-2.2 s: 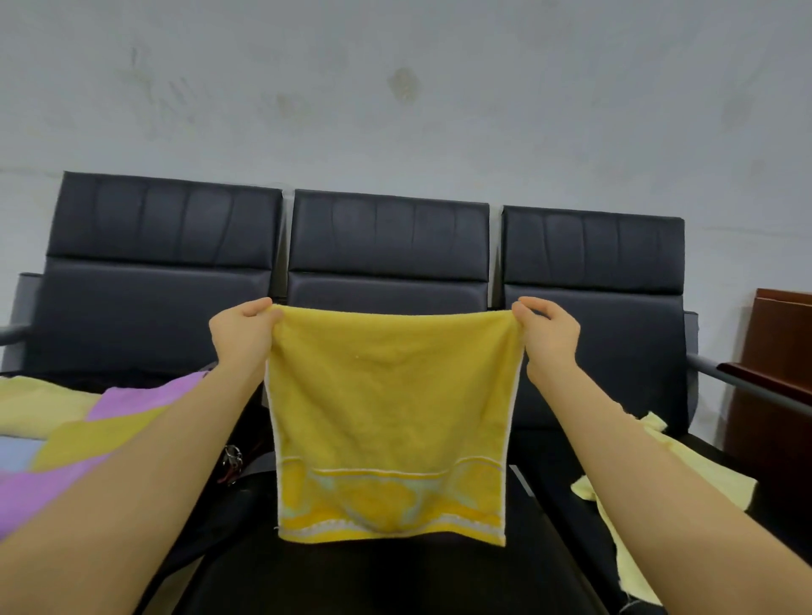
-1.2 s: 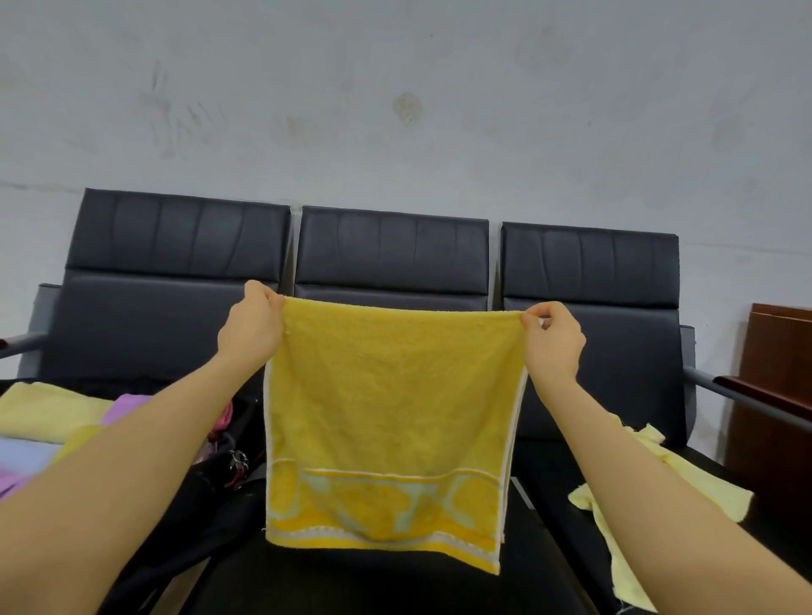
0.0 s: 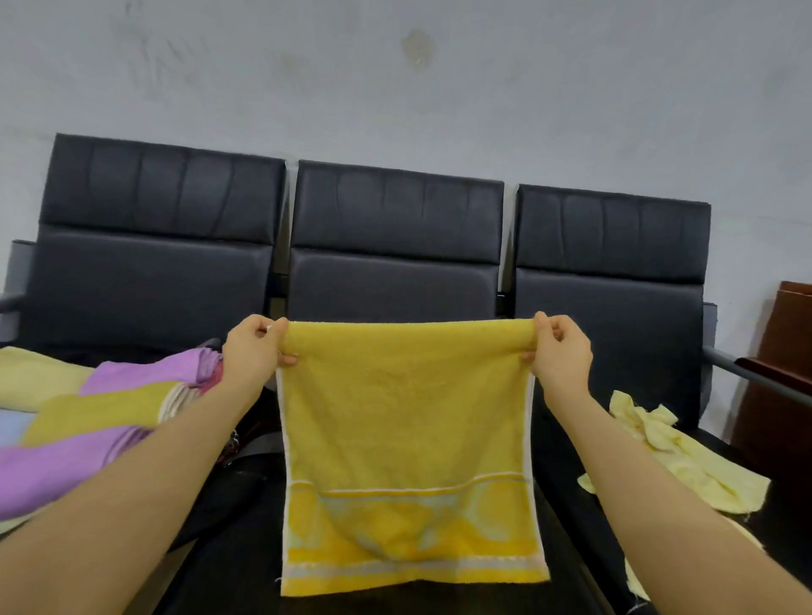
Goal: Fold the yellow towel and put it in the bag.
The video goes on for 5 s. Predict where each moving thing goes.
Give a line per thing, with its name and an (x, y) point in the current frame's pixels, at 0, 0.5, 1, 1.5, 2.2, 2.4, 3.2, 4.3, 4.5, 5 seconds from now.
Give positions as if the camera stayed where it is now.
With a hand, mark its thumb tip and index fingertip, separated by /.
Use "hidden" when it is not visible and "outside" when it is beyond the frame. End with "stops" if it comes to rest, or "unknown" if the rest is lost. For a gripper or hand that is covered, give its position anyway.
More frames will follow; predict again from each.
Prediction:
bright yellow patterned towel: (410, 454) (408, 335) (400, 446) (402, 525) (404, 511) (404, 509) (404, 514) (399, 519) (395, 523) (393, 533)
left hand: (280, 319)/(281, 329) (293, 283)/(299, 289) (280, 376)/(280, 388) (302, 456)/(293, 465) (302, 446)/(302, 455) (313, 429)/(308, 440) (366, 485)/(358, 478) (304, 508)/(301, 483) (310, 482)/(309, 458) (389, 470)/(383, 442)
right hand: (542, 312)/(534, 330) (536, 291)/(523, 296) (536, 375)/(523, 390) (505, 449)/(502, 465) (492, 449)/(492, 463) (494, 440)/(496, 454) (447, 468)/(451, 442) (415, 520)/(413, 489) (403, 528)/(406, 494) (428, 532)/(426, 511)

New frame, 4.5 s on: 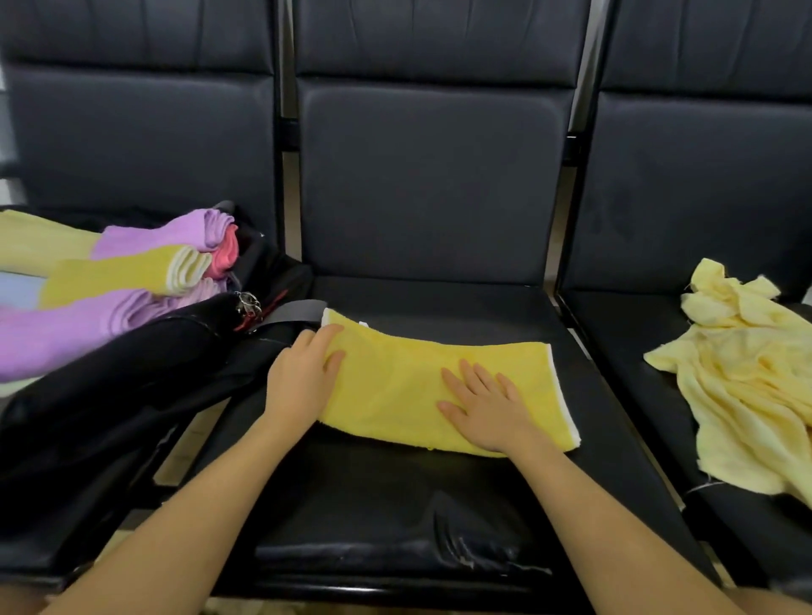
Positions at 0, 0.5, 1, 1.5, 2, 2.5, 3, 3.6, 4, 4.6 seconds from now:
bright yellow patterned towel: (431, 393) (429, 403) (493, 412) (466, 399) (476, 401) (447, 368) (437, 372) (442, 367) (452, 370) (456, 376)
left hand: (338, 350)/(336, 327) (424, 340)/(417, 310) (522, 358)/(508, 338) (449, 416)/(442, 384) (471, 434)/(470, 402) (441, 403)/(437, 368) (415, 428)/(421, 407) (431, 420)/(418, 389) (420, 380)/(412, 379) (420, 341)/(405, 341)
right hand: (440, 398)/(443, 366) (468, 403)/(466, 383) (545, 378)/(541, 365) (505, 400)/(529, 397) (516, 398)/(529, 362) (464, 397)/(470, 363) (437, 431)/(441, 399) (455, 394)/(458, 393) (479, 427)/(486, 393) (497, 359)/(509, 373)

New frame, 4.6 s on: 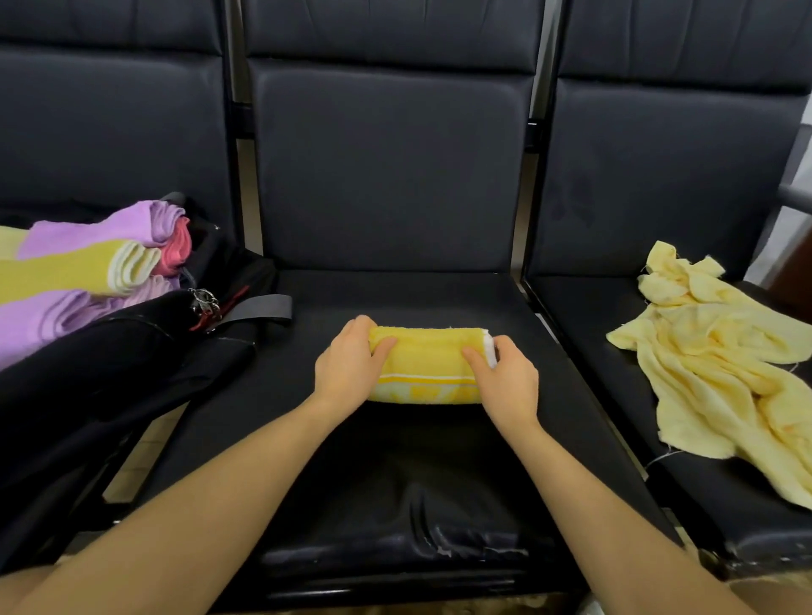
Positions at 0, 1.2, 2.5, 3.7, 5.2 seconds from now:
bright yellow patterned towel: (428, 365) (392, 350) outside outside hidden
pale yellow frayed towel: (717, 391) (717, 391) hidden hidden (698, 397)
left hand: (390, 332)/(375, 333) (339, 316)/(338, 319) outside outside (683, 350)/(688, 323)
right hand: (468, 346)/(480, 359) (429, 324)/(448, 334) outside outside (715, 364)/(756, 340)

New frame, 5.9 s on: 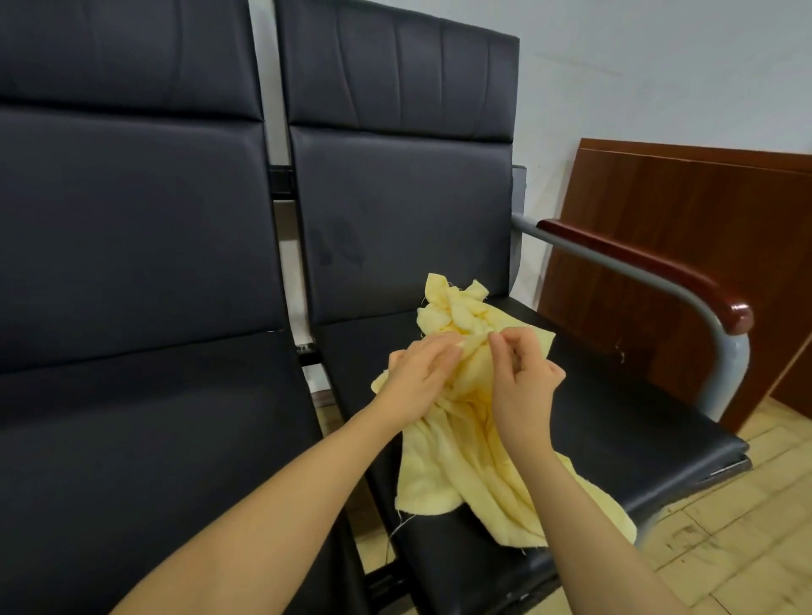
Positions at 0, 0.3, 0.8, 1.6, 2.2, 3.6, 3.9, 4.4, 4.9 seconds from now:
pale yellow frayed towel: (469, 431) (468, 429) (456, 428) (440, 412) (403, 366) (78, 547) (66, 551) (70, 542) (109, 549)
left hand: (459, 343)/(469, 336) (462, 344)/(472, 324) (395, 326)/(386, 364) (375, 363)/(359, 356) (309, 194)/(312, 222) (79, 418)/(90, 443) (23, 420)/(28, 448) outside/(8, 397) outside
right hand: (494, 335)/(486, 342) (494, 324)/(483, 327) (483, 340)/(476, 350) (462, 340)/(458, 342) (501, 181)/(481, 180) (114, 328)/(47, 351) (69, 417)/(68, 432) (113, 388)/(94, 375) (134, 426)/(104, 425)

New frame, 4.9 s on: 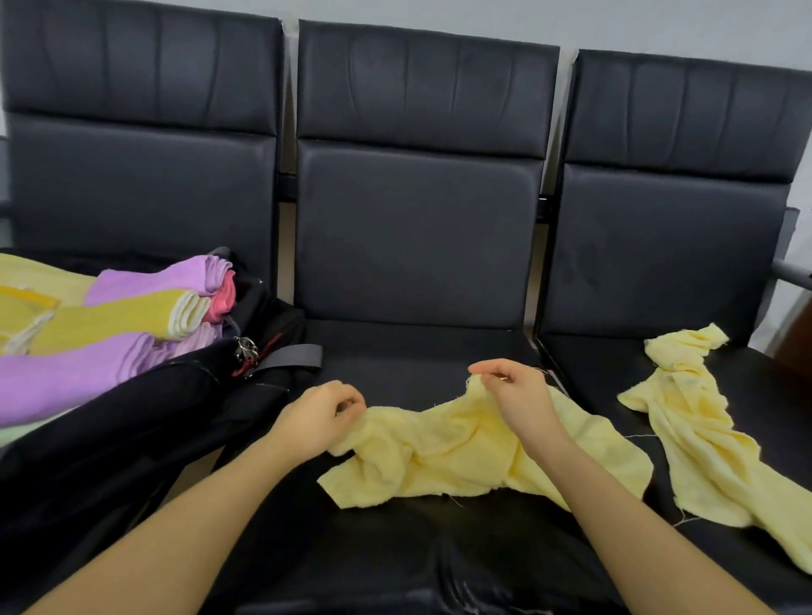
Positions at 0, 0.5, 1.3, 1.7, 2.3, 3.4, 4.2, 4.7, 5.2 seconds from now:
pale yellow frayed towel: (469, 450) (471, 451) (460, 428) (473, 371) (461, 372) (418, 420) (433, 292) (434, 340) (434, 338)
left hand: (362, 402)/(365, 405) (356, 397)/(351, 405) (350, 317)/(366, 307) (336, 223)/(351, 203) (322, 172)/(334, 158) (378, 278)/(392, 270) (294, 144)/(292, 124) (271, 196)/(290, 162) (270, 191)/(271, 162)
right hand: (488, 374)/(470, 368) (464, 385)/(452, 374) (529, 310)/(524, 297) (608, 196)/(601, 176) (618, 195)/(623, 158) (442, 289)/(436, 284) (628, 170)/(643, 108) (628, 189)/(642, 156) (614, 202)/(624, 161)

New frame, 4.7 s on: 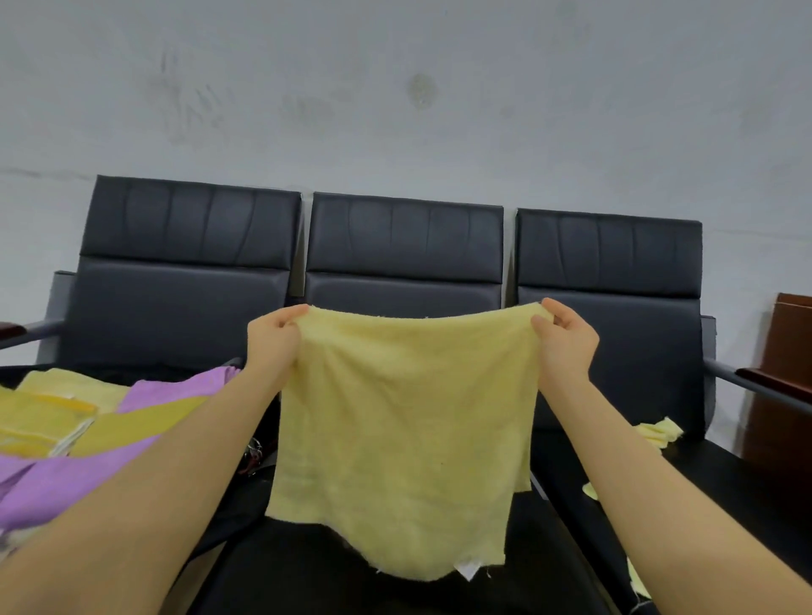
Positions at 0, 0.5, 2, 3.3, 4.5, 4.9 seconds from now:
pale yellow frayed towel: (409, 434) (409, 432) (408, 413) (423, 423) (419, 514) (432, 531)
left hand: (292, 329)/(306, 305) (291, 325)/(293, 305) (275, 285)/(273, 297) (318, 379)/(317, 389) (350, 491)/(351, 464) (393, 516)/(384, 484)
right hand: (535, 322)/(544, 300) (530, 329)/(535, 301) (561, 299)/(555, 293) (546, 383)/(542, 382) (477, 451)/(476, 435) (468, 505)/(468, 474)

